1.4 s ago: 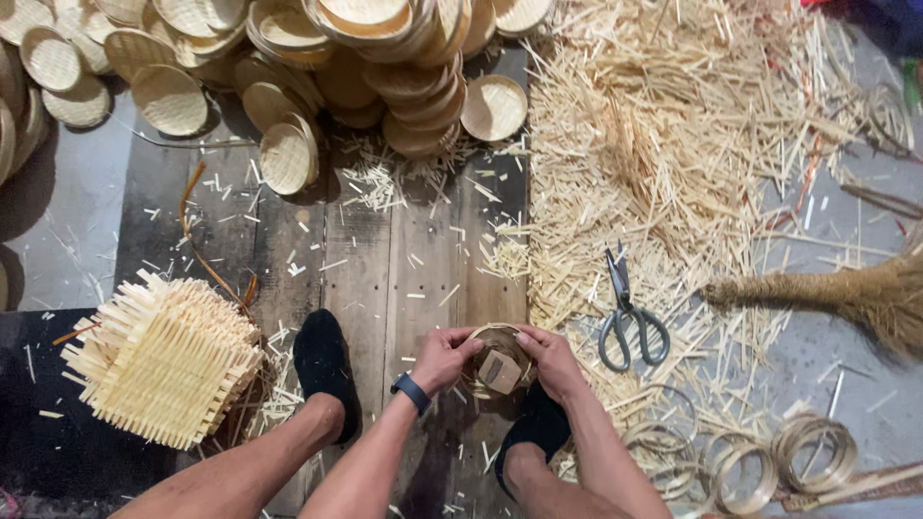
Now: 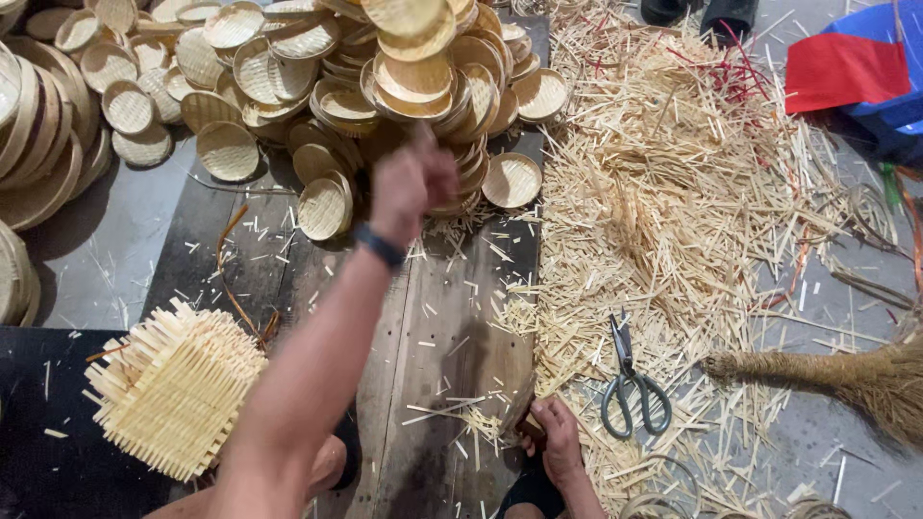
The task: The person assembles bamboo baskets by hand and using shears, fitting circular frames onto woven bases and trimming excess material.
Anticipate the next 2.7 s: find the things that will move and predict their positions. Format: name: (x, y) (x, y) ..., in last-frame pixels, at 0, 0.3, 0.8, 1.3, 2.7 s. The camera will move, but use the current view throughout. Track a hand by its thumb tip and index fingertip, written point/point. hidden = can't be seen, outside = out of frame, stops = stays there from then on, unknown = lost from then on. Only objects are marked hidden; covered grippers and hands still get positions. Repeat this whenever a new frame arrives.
small round bamboo basket: (404, 12) (407, 47) (407, 47) (407, 47) hidden
round wooden mold with block handle: (525, 415) (499, 396) (488, 368) (494, 371) hidden
square woven bamboo mat: (175, 405) (175, 405) (175, 405) (189, 392) (489, 372)
left hand: (424, 147)/(447, 161) (492, 372)/(490, 392) (321, 359)/(290, 324) (239, 403)/(225, 393) (448, 374)/(442, 366)
right hand: (537, 404)/(532, 412) (537, 390)/(511, 379) (498, 378)/(499, 375) (502, 380)/(501, 376) (520, 377)/(522, 362)

